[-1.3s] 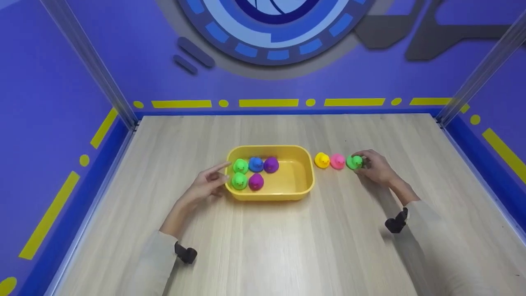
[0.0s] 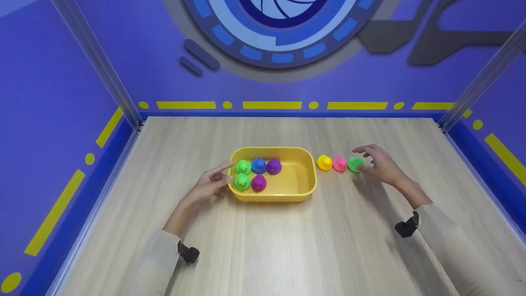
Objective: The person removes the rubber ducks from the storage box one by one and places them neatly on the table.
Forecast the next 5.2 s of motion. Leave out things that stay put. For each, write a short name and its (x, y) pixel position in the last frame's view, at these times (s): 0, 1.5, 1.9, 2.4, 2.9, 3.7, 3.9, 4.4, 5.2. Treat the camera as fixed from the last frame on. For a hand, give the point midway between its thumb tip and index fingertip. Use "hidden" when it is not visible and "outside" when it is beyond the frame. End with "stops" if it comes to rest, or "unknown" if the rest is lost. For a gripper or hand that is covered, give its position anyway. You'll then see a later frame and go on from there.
right hand: (358, 163) (339, 161) (333, 159) (325, 158) (319, 157) (307, 154) (302, 155) (283, 165) (275, 171)

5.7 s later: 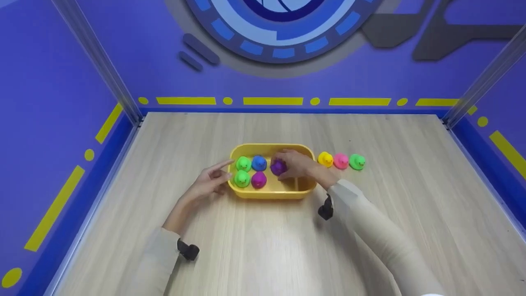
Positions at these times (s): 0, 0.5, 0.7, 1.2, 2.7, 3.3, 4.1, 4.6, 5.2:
dark purple rubber duck: (279, 167) (284, 169) (285, 169) (291, 161) (321, 143) (333, 140) (359, 147) (371, 150) (379, 154)
right hand: (278, 174) (283, 177) (284, 177) (288, 168) (318, 149) (331, 147) (356, 153) (368, 155) (378, 158)

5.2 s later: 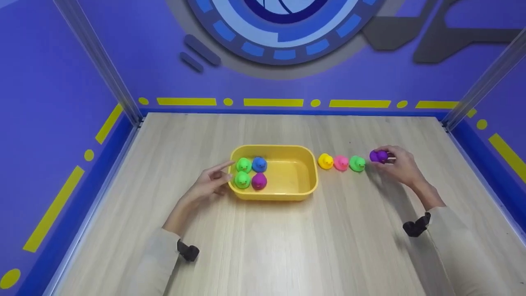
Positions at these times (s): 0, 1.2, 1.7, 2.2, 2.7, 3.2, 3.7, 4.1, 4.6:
dark purple rubber duck: (379, 156) (375, 166) stops
right hand: (378, 161) (375, 170) (373, 170) (376, 164) (371, 159) (356, 153) (334, 159) (319, 165) (305, 168)

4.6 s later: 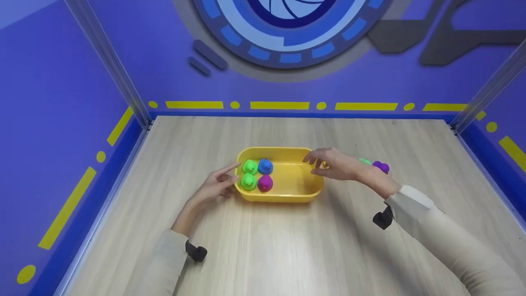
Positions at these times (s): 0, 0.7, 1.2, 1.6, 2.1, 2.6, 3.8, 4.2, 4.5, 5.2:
magenta rubber duck: (265, 183) (265, 183) (265, 183) (265, 183) (265, 182) (268, 184) (281, 176) (287, 171) (294, 168) (313, 159)
right hand: (310, 170) (288, 178) (273, 179) (268, 187) (267, 188) (268, 189) (281, 183) (287, 179) (294, 176) (313, 166)

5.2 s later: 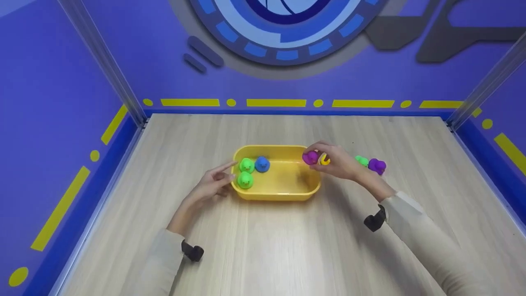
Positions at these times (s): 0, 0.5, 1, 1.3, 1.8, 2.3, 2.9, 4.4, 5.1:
magenta rubber duck: (311, 157) (331, 151) (354, 153) (364, 155) (379, 156) (393, 159) (400, 163) (392, 168) (392, 168)
right hand: (310, 164) (331, 159) (354, 161) (362, 162) (377, 164) (390, 165) (399, 169) stops

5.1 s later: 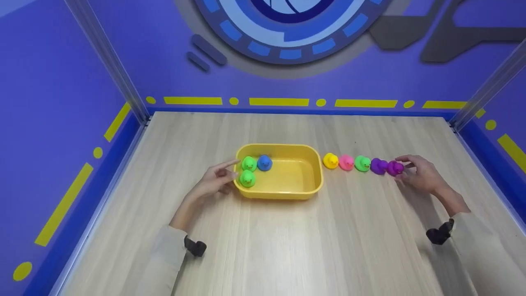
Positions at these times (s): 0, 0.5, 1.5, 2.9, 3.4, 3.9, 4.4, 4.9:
right hand: (399, 171) (399, 162) (363, 151) (308, 149) (291, 154) (279, 157) (268, 164) (267, 170)

